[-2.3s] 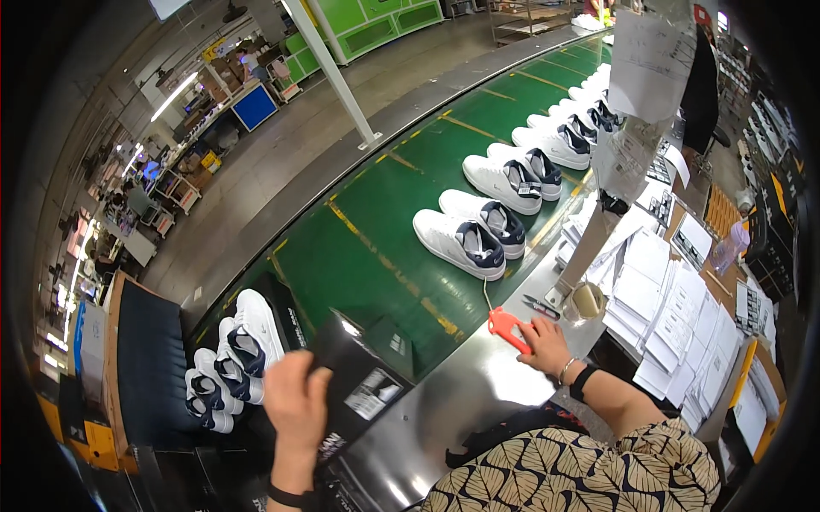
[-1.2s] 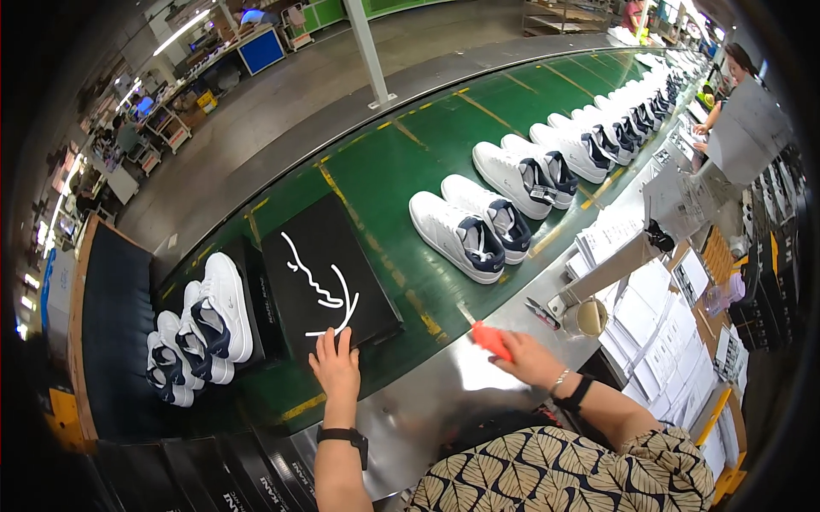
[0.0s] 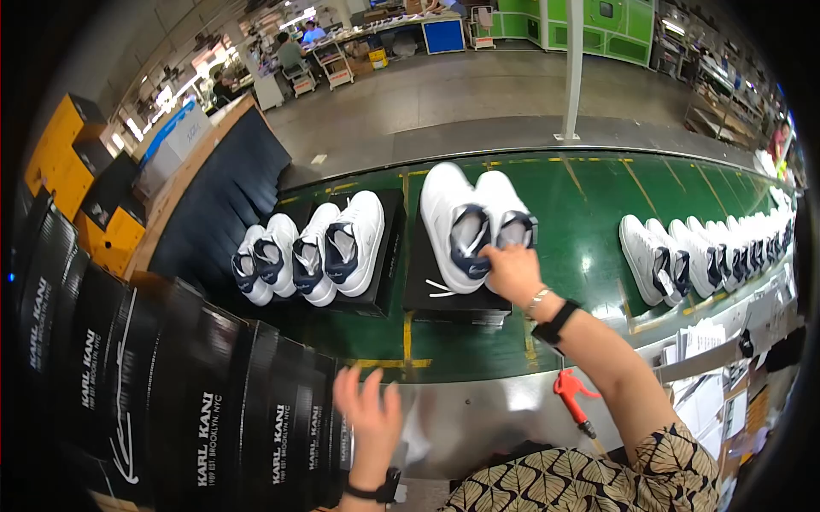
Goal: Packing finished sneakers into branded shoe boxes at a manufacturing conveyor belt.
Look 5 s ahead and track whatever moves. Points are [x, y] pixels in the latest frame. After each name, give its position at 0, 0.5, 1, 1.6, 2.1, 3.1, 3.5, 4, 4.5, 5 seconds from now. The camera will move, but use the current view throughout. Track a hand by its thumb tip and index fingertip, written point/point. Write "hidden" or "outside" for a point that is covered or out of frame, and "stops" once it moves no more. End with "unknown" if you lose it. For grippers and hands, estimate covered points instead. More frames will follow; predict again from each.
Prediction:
black shoe box: [348, 429] [332, 359] [312, 166] [595, 284] [605, 271] [586, 286] [577, 279] [568, 285] [552, 278] [520, 257]
pair of white sneakers: [474, 228] [449, 256] stops
pair of white sneakers: [653, 260] [653, 260] [653, 260] [653, 260] [653, 260] [653, 260] [653, 260] [653, 260] [653, 260] [637, 266]
barcode label sticker: hidden hidden hidden hidden [686, 282] [643, 309] [637, 301] [627, 313] [600, 275] hidden
right hand: [496, 267]/[487, 257] [556, 316]/[557, 296] [644, 308]/[647, 307] [650, 285]/[646, 281] [699, 289]/[697, 260] [659, 304]/[662, 300] [655, 301]/[670, 276] [647, 295]/[657, 278] [656, 333]/[659, 324] [635, 313]/[634, 297]

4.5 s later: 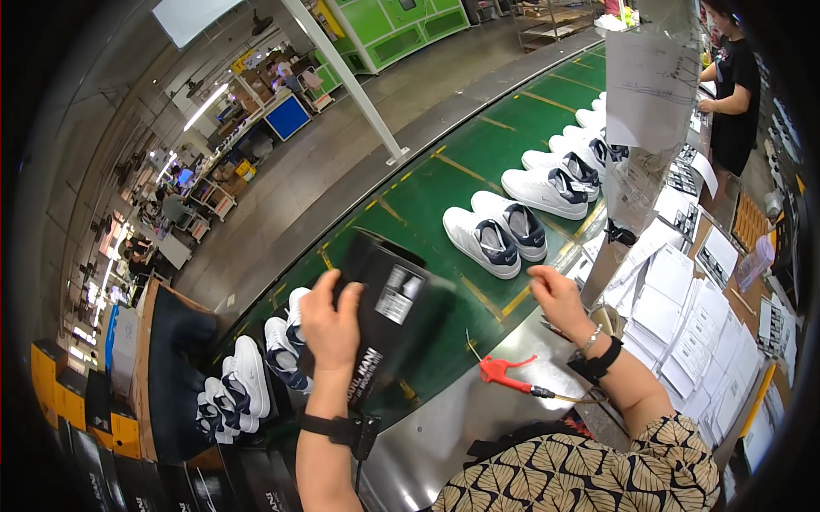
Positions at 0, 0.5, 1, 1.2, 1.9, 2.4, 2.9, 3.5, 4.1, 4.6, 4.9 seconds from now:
black shoe box: hidden [332, 484] [332, 484] [332, 484] hidden hidden hidden [487, 273] [462, 274] [448, 278] [443, 279]
red air blow gun: [502, 372] [502, 372] [502, 372] [502, 372] [507, 366] [510, 363] [527, 354] stops
pair of white sneakers: [495, 233] [488, 233] [479, 246] [439, 250] [351, 304] stops
barcode label sticker: hidden hidden hidden hidden hidden hidden hidden [559, 207] [559, 207] [559, 207] [569, 224]
left hand: [357, 289]/[334, 274] [433, 369]/[430, 353] [445, 446]/[437, 440] [456, 438]/[450, 431] outside unknown
right hand: [534, 282]/[532, 271] [525, 266]/[516, 253] [497, 258]/[491, 252] [459, 255]/[453, 245] [456, 359]/[441, 346] [531, 375]/[528, 357] [635, 228]/[639, 218] [560, 208]/[573, 207] [575, 210]/[572, 206] [598, 197]/[598, 190] [611, 133]/[611, 126]

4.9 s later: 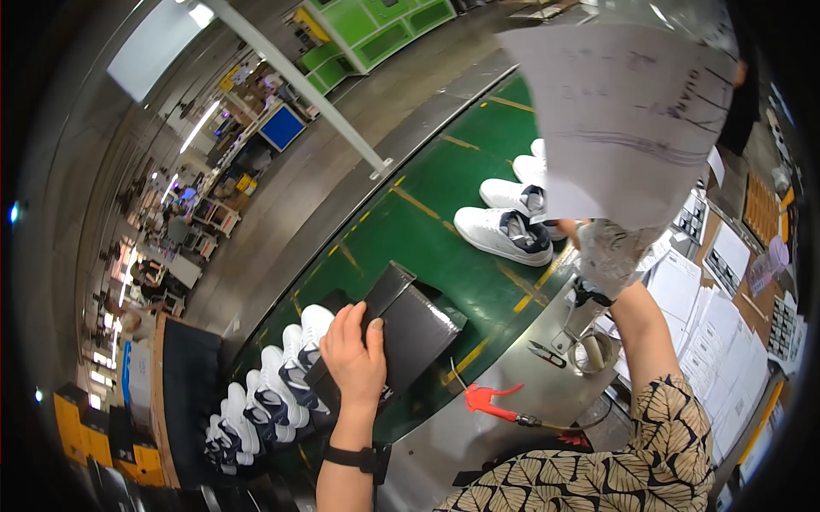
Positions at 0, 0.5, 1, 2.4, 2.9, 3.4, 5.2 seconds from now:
black shoe box: [391, 335] [360, 370] [349, 398] [316, 413] [266, 404] [351, 306] [401, 369]
pair of white sneakers: [506, 224] [506, 224] [506, 224] [506, 224] [506, 224] [495, 236] [383, 333]
barcode label sticker: [535, 261] [522, 386] [437, 342] [402, 334] [385, 331] hidden hidden
left hand: [378, 322]/[363, 306] [385, 329]/[380, 314] [424, 356]/[412, 359] [406, 347]/[375, 321] [338, 336]/[320, 326] [415, 387]/[409, 370] unknown
right hand: [587, 143]/[587, 133] [567, 345]/[567, 334] [450, 328]/[450, 321] [420, 340]/[405, 307] [552, 288]/[550, 268] [538, 249]/[534, 242] [552, 334]/[545, 321]

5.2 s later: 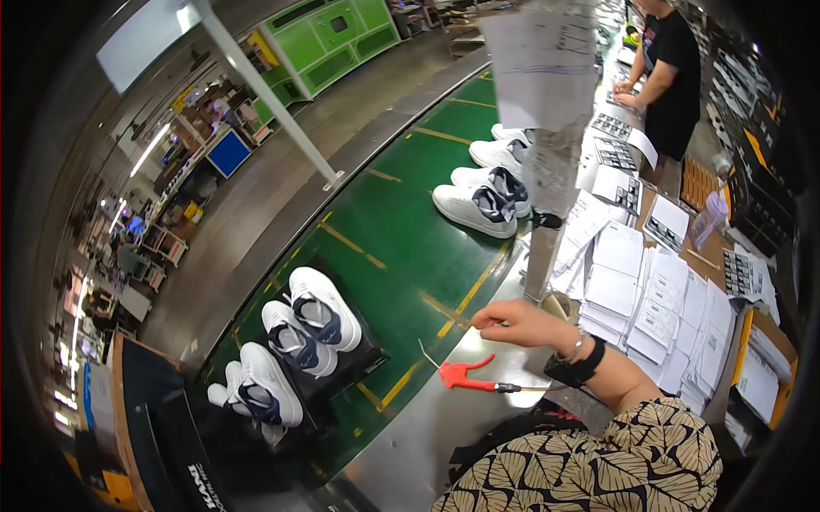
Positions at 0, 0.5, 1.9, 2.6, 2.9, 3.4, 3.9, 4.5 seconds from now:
black shoe box: hidden [353, 320] [406, 287] [394, 300] [390, 297] [390, 303] [385, 307] [356, 291]
barcode label sticker: hidden hidden [484, 288] [451, 288] [446, 290] [440, 292] [429, 301] [416, 313]
right hand: [488, 333]/[479, 322] [556, 225]/[549, 224] [516, 280]/[507, 268] [470, 276]/[464, 256] [463, 279]/[457, 259] [433, 340]/[413, 311] [489, 333]/[487, 298] [495, 384]/[484, 365]

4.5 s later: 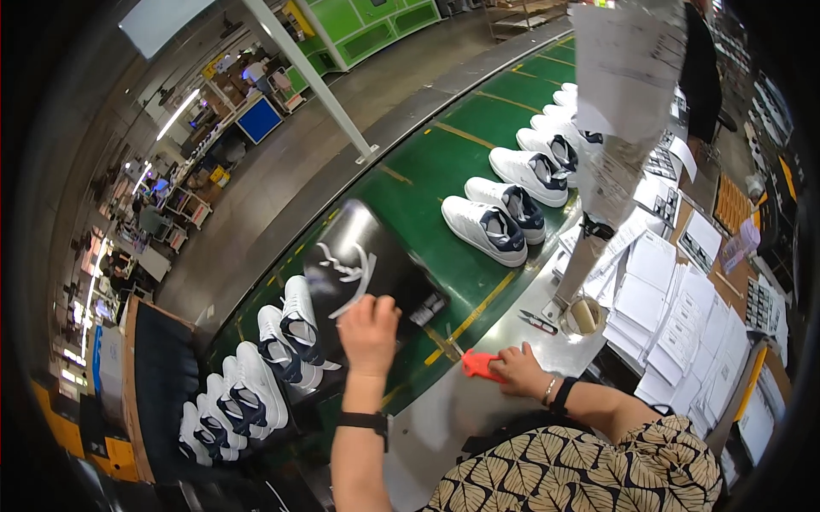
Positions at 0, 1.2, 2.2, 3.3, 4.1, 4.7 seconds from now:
black shoe box: [369, 275] [379, 306] stops
red air blow gun: [482, 365] [540, 309] stops
white sneaker with navy heel: [484, 230] [449, 239] [337, 262] [319, 336] [315, 333] [338, 326]
white sneaker with navy heel: [506, 207] [477, 214] [376, 216] [368, 280] stops
left hand: [389, 313]/[382, 302] [443, 414]/[424, 402] [453, 417]/[431, 407] [391, 382]/[369, 378] [370, 353]/[361, 358] [371, 449]/[347, 447]
right hand: [502, 385]/[494, 364] [504, 262]/[505, 236] [431, 263]/[412, 243] [420, 366]/[405, 364] [417, 373]/[407, 373] [390, 353]/[372, 345]

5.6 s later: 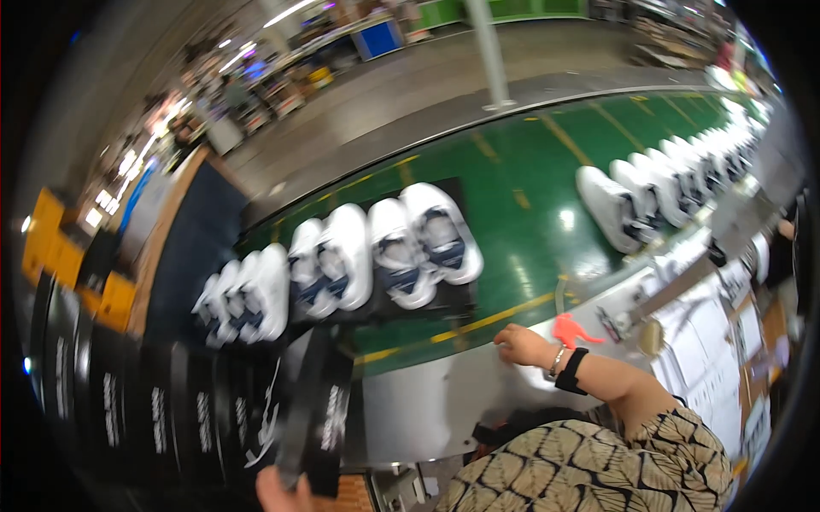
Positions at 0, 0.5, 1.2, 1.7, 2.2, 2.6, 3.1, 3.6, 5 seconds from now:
black shoe box: [305, 410] [502, 342] [638, 220] [589, 200] [612, 191] [624, 205] [610, 212] [595, 212] [557, 220]
barcode label sticker: hidden hidden hidden [614, 221] [609, 188] [602, 209] [592, 229] [587, 229] [560, 236]
left hand: [301, 481]/[272, 469] [352, 338]/[320, 282] [593, 212]/[577, 174] [546, 174]/[551, 160] [591, 206]/[577, 202] [589, 225]/[577, 224] [580, 238]/[563, 242] [570, 237]/[556, 242] [540, 250]/[523, 252]
right hand: [503, 349]/[497, 341] [592, 282]/[594, 278] [618, 232]/[619, 231] [626, 217]/[619, 217] [627, 240]/[630, 187] [629, 202]/[630, 164] [612, 209]/[610, 185] [611, 211]/[599, 191] [577, 226]/[592, 181]

